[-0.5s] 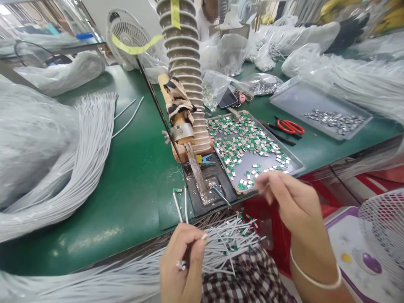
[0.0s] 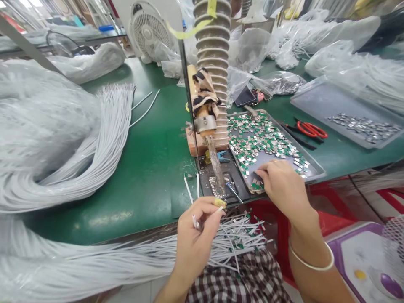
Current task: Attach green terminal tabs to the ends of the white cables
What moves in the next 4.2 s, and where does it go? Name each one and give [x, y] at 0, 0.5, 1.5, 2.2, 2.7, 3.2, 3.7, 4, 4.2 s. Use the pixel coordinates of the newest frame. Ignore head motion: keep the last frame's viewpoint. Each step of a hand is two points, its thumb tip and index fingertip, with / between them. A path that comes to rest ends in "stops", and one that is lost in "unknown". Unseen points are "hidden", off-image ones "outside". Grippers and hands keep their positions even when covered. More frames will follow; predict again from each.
handful of white cables: [196, 215] [197, 211] [193, 210] [197, 209] [193, 207] [197, 213] [213, 231] [205, 226] [204, 226]
thin solder wire: [270, 220] [257, 202] [279, 202] [265, 201] [275, 206] [268, 210] [270, 247] [270, 230] [270, 227]
green terminal tab: [258, 180] [228, 199] [228, 194] [230, 198] [226, 192] [231, 201] [248, 193] [209, 172] [212, 173]
left hand: [216, 210]/[223, 219] [218, 203]/[226, 214] [214, 199]/[224, 208] [220, 204]/[228, 217] [218, 198]/[223, 208] [224, 210]/[229, 221] [234, 243]/[231, 209] [226, 229]/[230, 240] [222, 224]/[226, 238]
right hand: [261, 169]/[260, 175] [233, 198]/[225, 197] [241, 205]/[232, 195] [241, 199]/[230, 190] [240, 204]/[230, 197] [240, 203]/[232, 196] [227, 238]/[227, 235] [235, 224]/[232, 230] [234, 226]/[229, 225]

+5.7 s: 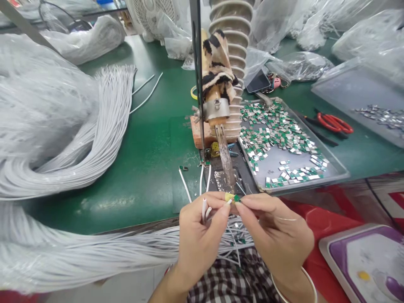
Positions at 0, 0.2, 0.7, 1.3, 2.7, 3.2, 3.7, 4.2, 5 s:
handful of white cables: [203, 209] [202, 209] [200, 206] [202, 207] [211, 220] [207, 233] [204, 230] [201, 225] [201, 209]
thin solder wire: [286, 219] [300, 213] [292, 212] [284, 207] [285, 256] [297, 248] [299, 239] [282, 212] [281, 204]
green terminal tab: [205, 163] [205, 163] [205, 161] [205, 162] [200, 165] [202, 169] [188, 169] [182, 168] [193, 164]
green terminal tab: [237, 199] [237, 199] [238, 192] [237, 196] hidden [189, 177] [170, 182] [167, 184] [174, 184]
left hand: [225, 204]/[234, 213] [223, 204]/[232, 215] [224, 199]/[231, 210] [227, 204]/[232, 217] [240, 220]/[242, 232] [233, 238]/[245, 240] [235, 229]/[238, 240] [228, 223]/[236, 231] [227, 201]/[234, 211]
right hand: [239, 205]/[242, 206] [255, 205]/[247, 194] [250, 202]/[242, 198] [250, 199]/[239, 189] [241, 226]/[233, 220] [251, 235]/[248, 240] [249, 230]/[244, 235] [252, 206]/[249, 221] [241, 198]/[240, 204]

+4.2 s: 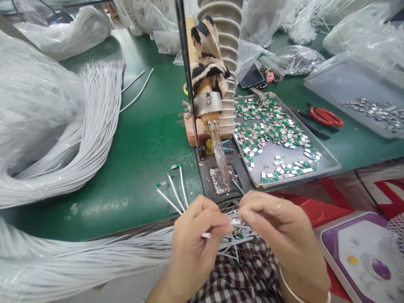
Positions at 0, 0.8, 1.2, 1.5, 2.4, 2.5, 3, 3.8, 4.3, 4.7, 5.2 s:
handful of white cables: [197, 224] [197, 208] [195, 209] [193, 206] [197, 208] [197, 208] [192, 203] [192, 203] [193, 207] [199, 225] [203, 219]
thin solder wire: [278, 207] [277, 199] [280, 203] [286, 205] [267, 195] [267, 200] [280, 210] [280, 203] [293, 206] [287, 234] [289, 221]
green terminal tab: [175, 167] [187, 162] [183, 164] [178, 161] [177, 162] [175, 163] [171, 162] [180, 160] [177, 164] [181, 167] [192, 171]
green terminal tab: [160, 184] [168, 183] [170, 183] [166, 183] [162, 191] [163, 191] [163, 188] [168, 187] [168, 189] [170, 194] [185, 187]
left hand: [225, 221]/[233, 228] [224, 198]/[231, 208] [221, 200]/[230, 210] [221, 196]/[228, 207] [226, 200]/[231, 206] [226, 200]/[229, 212] [221, 193]/[224, 204] [218, 189]/[224, 204] [218, 194]/[223, 213] [246, 223]/[250, 225] [229, 219]/[240, 231]
right hand: [248, 202]/[246, 217] [238, 195]/[236, 201] [247, 195]/[240, 190] [249, 201]/[239, 195] [242, 193]/[237, 202] [238, 195]/[232, 200] [243, 199]/[238, 194] [242, 197]/[239, 193] [270, 205]/[257, 199] [241, 222]/[237, 225] [244, 221]/[241, 225]

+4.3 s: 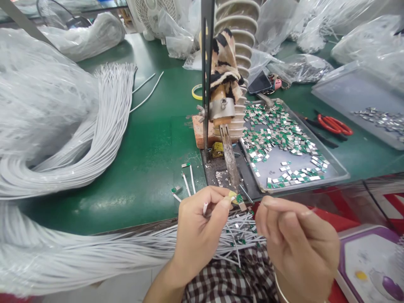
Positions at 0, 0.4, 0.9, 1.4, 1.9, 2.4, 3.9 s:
handful of white cables: [200, 209] [205, 227] [210, 221] [207, 215] [206, 207] [205, 206] [202, 204]
thin solder wire: [303, 213] [296, 241] [298, 227] [284, 197] [284, 203] [283, 210] [302, 221]
green terminal tab: [186, 165] [189, 168] [199, 173] [200, 170] [204, 169] [202, 167] [198, 159]
green terminal tab: [176, 189] [177, 194] [192, 188] [196, 187] hidden hidden hidden
green terminal tab: hidden hidden hidden hidden [254, 177] [240, 199] [241, 197]
left hand: [225, 197]/[229, 216] [252, 228]/[256, 231] [235, 223]/[246, 235] [233, 217]/[240, 225] [225, 204]/[236, 216] [228, 203]/[237, 216] [226, 201]/[235, 212]
right hand: [279, 211]/[267, 203] [247, 226]/[244, 229] [251, 226]/[249, 228] [260, 198]/[259, 213] [257, 179]/[254, 176] [246, 202]/[239, 198] [266, 210]/[256, 203]

